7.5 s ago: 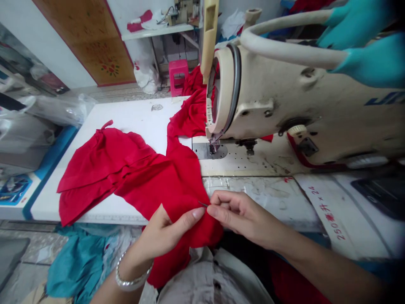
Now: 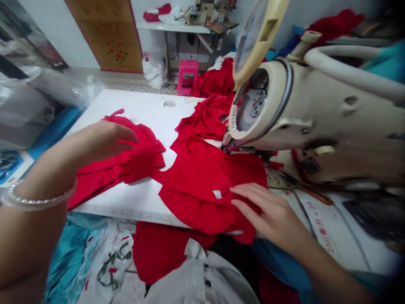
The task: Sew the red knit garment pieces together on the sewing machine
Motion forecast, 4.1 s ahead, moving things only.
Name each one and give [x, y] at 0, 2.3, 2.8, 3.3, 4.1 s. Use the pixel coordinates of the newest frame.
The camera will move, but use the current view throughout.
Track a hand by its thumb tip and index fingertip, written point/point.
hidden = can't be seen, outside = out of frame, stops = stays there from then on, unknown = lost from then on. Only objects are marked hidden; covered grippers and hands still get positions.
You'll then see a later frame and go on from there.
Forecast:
red knit garment piece with straps: [209, 182] [237, 197] [237, 197] [245, 188] [226, 187]
red knit fabric panel: hidden [242, 300] [204, 270] [180, 191] [180, 185]
left hand: [148, 148]/[146, 143] [216, 257]/[209, 256] unknown
right hand: [231, 206]/[221, 199] [286, 303]/[270, 283] [219, 276]/[205, 258] [222, 208]/[212, 210] [232, 193]/[225, 194]

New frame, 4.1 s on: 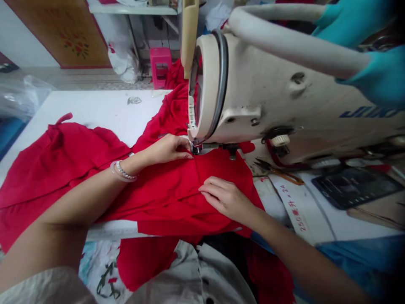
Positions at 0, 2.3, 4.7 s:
red knit garment piece with straps: [199, 186] [197, 170] [187, 199]
left hand: [192, 157]/[190, 155] [185, 158]/[192, 157] [178, 209]/[175, 202]

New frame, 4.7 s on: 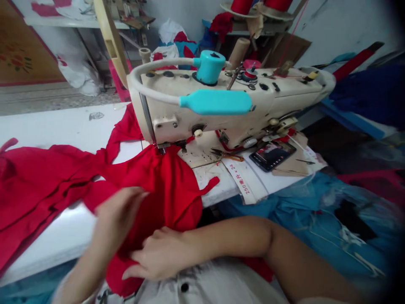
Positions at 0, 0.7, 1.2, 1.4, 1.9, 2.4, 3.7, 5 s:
red knit garment piece with straps: [158, 193] [150, 190] [151, 211] [147, 218] [158, 191] [161, 189] [162, 178] [160, 178]
left hand: [149, 201]/[149, 198] [146, 250]/[146, 243] [113, 282]/[112, 289] [63, 299]/[89, 280] [164, 210]/[169, 197] [170, 223]/[175, 211] [158, 178]/[165, 169] [171, 195]/[169, 189]
right hand: [130, 287]/[135, 264] [161, 244]/[149, 234] [170, 281]/[163, 285] [170, 275]/[156, 266] [169, 256]/[164, 242] [187, 220]/[178, 217] [201, 186]/[204, 191] [164, 243]/[162, 219]

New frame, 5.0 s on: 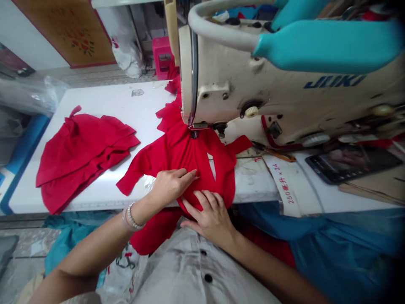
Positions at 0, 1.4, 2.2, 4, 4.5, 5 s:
red knit garment piece with straps: [187, 160] [184, 154] [182, 151] [183, 135] [169, 105] [166, 107]
left hand: [195, 179]/[194, 173] [187, 171]/[193, 166] [183, 140]/[187, 134] [190, 148]/[192, 144] [147, 120]/[147, 104] [96, 111]/[103, 121]
right hand: [181, 222]/[182, 199] [201, 152]/[192, 145] [190, 162]/[188, 159] [243, 163]/[238, 147] unknown

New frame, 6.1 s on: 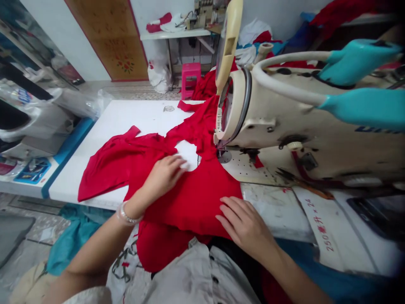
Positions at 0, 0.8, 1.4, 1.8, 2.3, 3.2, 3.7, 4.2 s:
red knit garment piece with curved neckline: [193, 198] [200, 199] [196, 201] [192, 185] [232, 210] [218, 191] stops
left hand: [187, 171]/[189, 166] [188, 209]/[191, 188] [214, 161]/[209, 160] [233, 191]/[227, 202] [177, 198]/[189, 166] [202, 240]/[210, 243] unknown
right hand: [221, 214]/[218, 207] [221, 205]/[223, 197] [215, 201]/[216, 191] [226, 197]/[224, 180] [285, 241]/[272, 222] [232, 250]/[223, 252] [223, 247]/[220, 250] [234, 252]/[226, 250]

